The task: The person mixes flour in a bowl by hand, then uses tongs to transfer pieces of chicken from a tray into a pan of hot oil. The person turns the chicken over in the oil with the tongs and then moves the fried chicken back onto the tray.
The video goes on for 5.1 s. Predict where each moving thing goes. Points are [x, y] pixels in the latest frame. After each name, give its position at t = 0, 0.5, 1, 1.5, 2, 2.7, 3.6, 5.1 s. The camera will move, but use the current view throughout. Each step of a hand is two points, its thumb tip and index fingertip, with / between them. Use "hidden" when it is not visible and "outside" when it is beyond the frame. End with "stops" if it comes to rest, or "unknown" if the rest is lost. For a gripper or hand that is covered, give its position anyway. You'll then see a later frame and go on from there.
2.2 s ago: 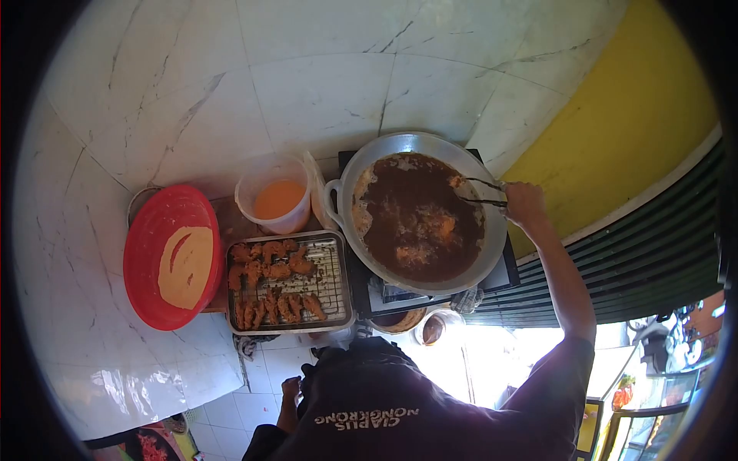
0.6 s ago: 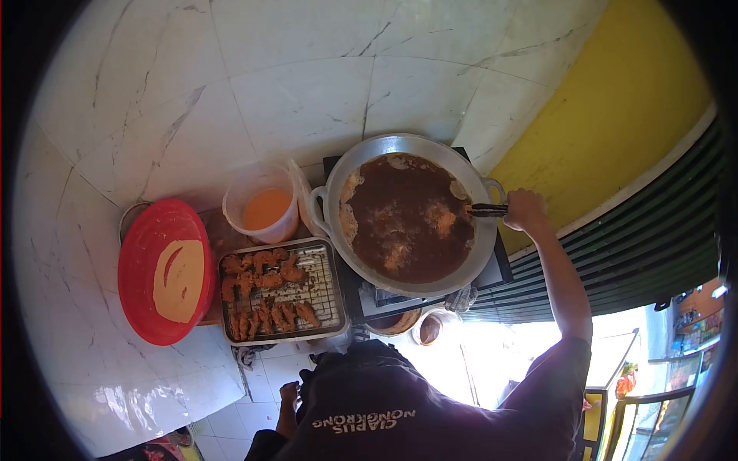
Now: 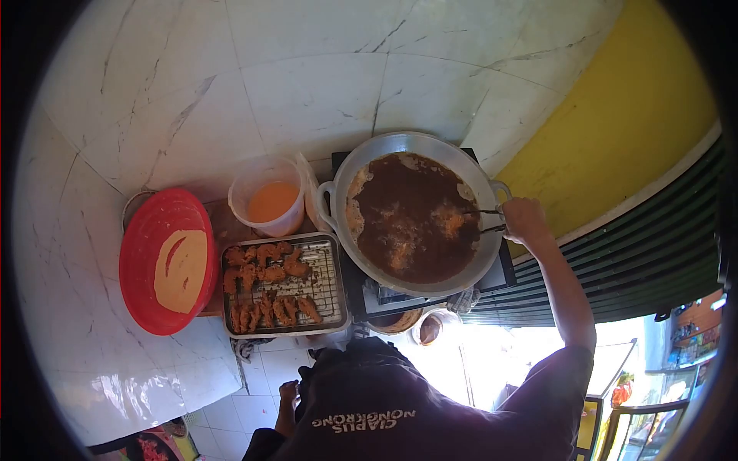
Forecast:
black metal tongs: [487, 220] [470, 222] [471, 217] [465, 219] [465, 222] [465, 232] [471, 218] [411, 193]
craggy battered chicken piece: [450, 221] [446, 224] [443, 214] [438, 217] [435, 224] [446, 224] [437, 239] [437, 239]
right hand: [513, 225]/[510, 218] [494, 232]/[488, 217] [502, 227]/[492, 213] [497, 229]/[487, 215] [493, 234]/[483, 217] [488, 242]/[490, 230] [486, 233]/[485, 209] [436, 197]/[422, 178]

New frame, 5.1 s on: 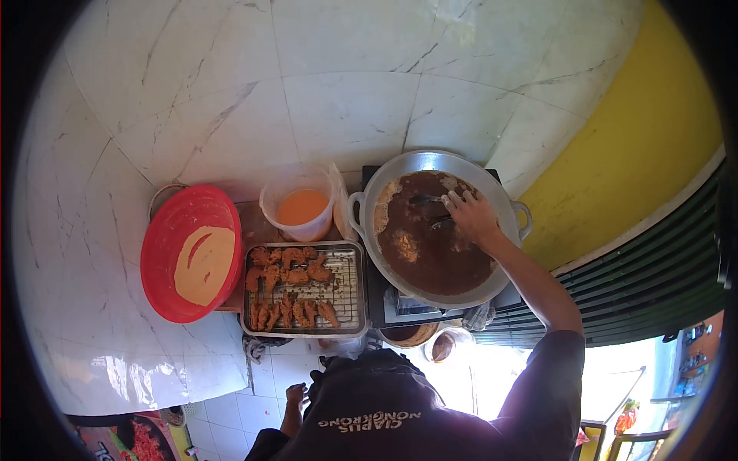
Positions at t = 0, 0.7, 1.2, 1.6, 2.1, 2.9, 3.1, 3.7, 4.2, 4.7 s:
black metal tongs: [436, 209] [444, 211] [442, 217] [436, 217] [432, 205] [449, 212] [456, 215] [441, 199] [452, 202] [441, 186]
left hand: [307, 386]/[305, 383] [295, 372]/[296, 370] [282, 341]/[282, 344] [246, 281]/[233, 267] [241, 282]/[227, 264] [243, 285]/[227, 263] stops
right hand: [460, 213]/[447, 195] [471, 217]/[462, 203] [462, 226]/[455, 204] [459, 223]/[449, 202] [451, 212]/[444, 193] [475, 221]/[468, 202] [479, 220]/[471, 201] [460, 206]/[456, 192] [473, 211]/[469, 193] [459, 196]/[456, 178]

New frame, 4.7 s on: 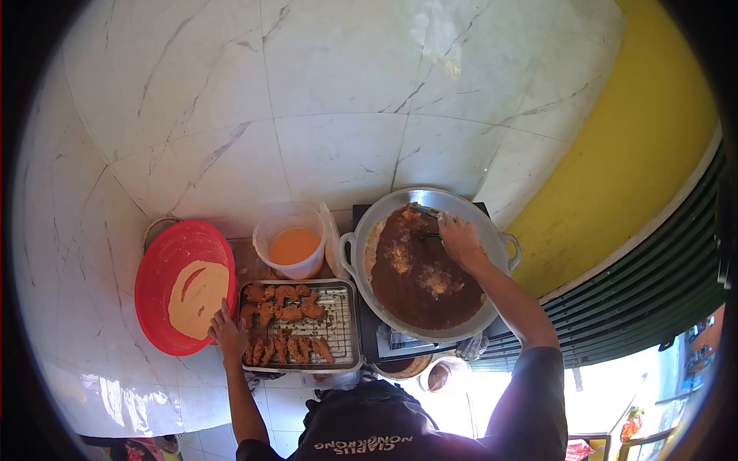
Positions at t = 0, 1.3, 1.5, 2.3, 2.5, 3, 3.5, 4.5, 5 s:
black metal tongs: [430, 224] [425, 247] [428, 245] [425, 240] [429, 236] [448, 245] [430, 251] [432, 257] [452, 243]
small battered chicken strip: [411, 216] hidden hidden [408, 243] [410, 244] [414, 246] [412, 249] [407, 255] [406, 262]
right hand: [448, 232]/[444, 215] [448, 254]/[445, 243] [449, 253]/[448, 244] [445, 244]/[442, 236] [448, 246]/[447, 232] [463, 260]/[465, 242] [452, 253]/[445, 238] [460, 268]/[449, 244] [474, 244]/[465, 228]

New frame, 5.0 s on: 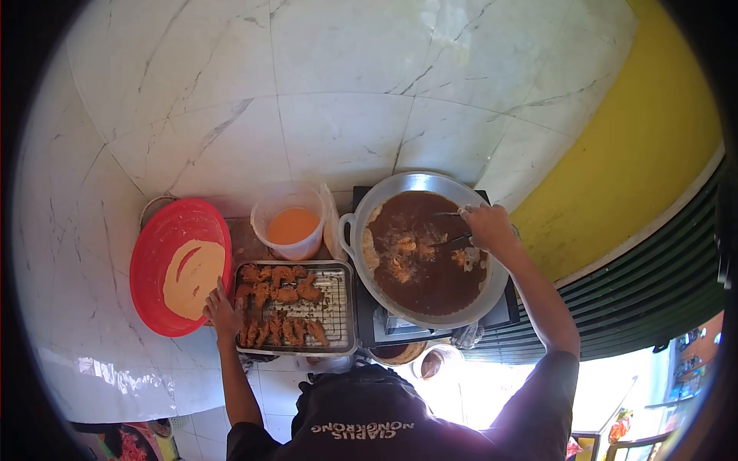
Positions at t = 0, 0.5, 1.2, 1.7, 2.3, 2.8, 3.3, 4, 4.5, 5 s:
black metal tongs: [453, 228] [449, 251] [444, 244] [449, 238] [457, 244] [462, 248] [438, 234] [450, 238] [467, 242] [448, 267]
craggy battered chicken piece: [426, 250] [421, 242] [416, 233] [419, 226] [432, 240] [438, 240] [423, 237] [444, 238] [456, 238] [456, 238]
right hand: [476, 230]/[467, 214] [471, 255]/[462, 238] [468, 259]/[467, 236] [465, 256]/[470, 240] [471, 256]/[477, 249] [470, 264]/[473, 245] [453, 247]/[458, 235] [463, 255]/[471, 247] [475, 262]/[482, 249] [470, 283]/[464, 253]

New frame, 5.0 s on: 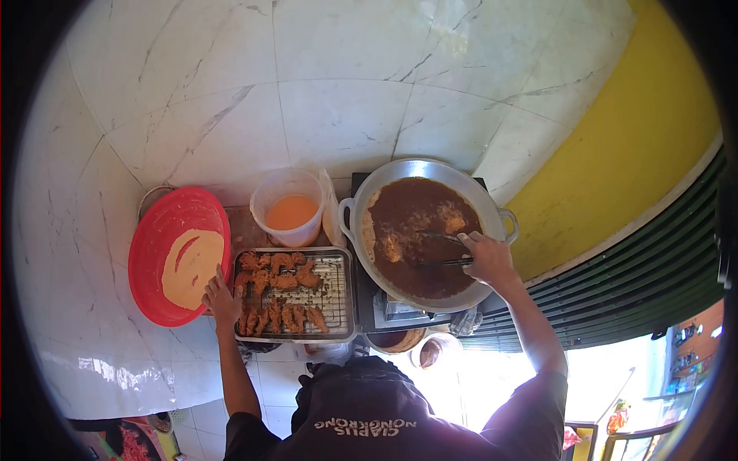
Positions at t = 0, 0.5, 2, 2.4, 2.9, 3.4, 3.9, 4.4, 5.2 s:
black metal tongs: [447, 250] [416, 243] [444, 215] [454, 208] [430, 229] [410, 221] [308, 251] [308, 261] [425, 240]
large battered chicken piece: [392, 247] [389, 250] [415, 217] [418, 205] [392, 229] [368, 219] [303, 261] [306, 267] [317, 264]
left hand: [238, 289]/[216, 265] [238, 289]/[215, 265] [238, 289]/[215, 265] [238, 287]/[216, 266] [214, 281]/[213, 275] [214, 281]/[215, 289] stops
right hand: [469, 267]/[463, 237] [441, 254]/[431, 231] [472, 233]/[466, 205] [479, 228]/[474, 199] [460, 250]/[451, 224] [439, 243]/[431, 215] [327, 258]/[327, 251] [318, 262]/[323, 259] [447, 253]/[449, 237]

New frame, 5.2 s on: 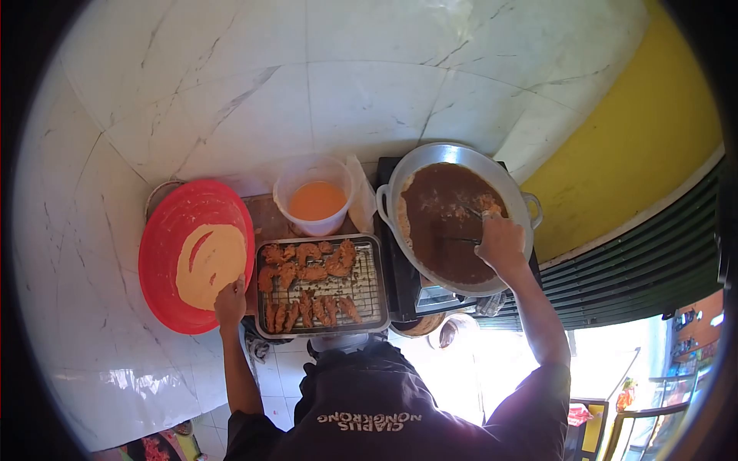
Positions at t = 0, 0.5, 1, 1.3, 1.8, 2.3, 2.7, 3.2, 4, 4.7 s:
black metal tongs: [467, 227] [473, 217] [481, 206] [478, 205] [474, 212] [468, 225] [405, 268] [367, 315] [429, 268] [510, 253]
small battered chicken strip: hidden hidden [456, 197] [453, 196] [447, 199] [443, 208] [382, 239] [366, 307] [355, 309] [355, 309]
right hand: [489, 240]/[490, 224] [487, 220]/[487, 220] [499, 224]/[501, 208] [495, 225]/[498, 205] [489, 232]/[494, 208] [481, 243]/[488, 225] [420, 292]/[437, 266] [378, 325]/[385, 323] [436, 295]/[453, 279] [525, 270]/[531, 257]

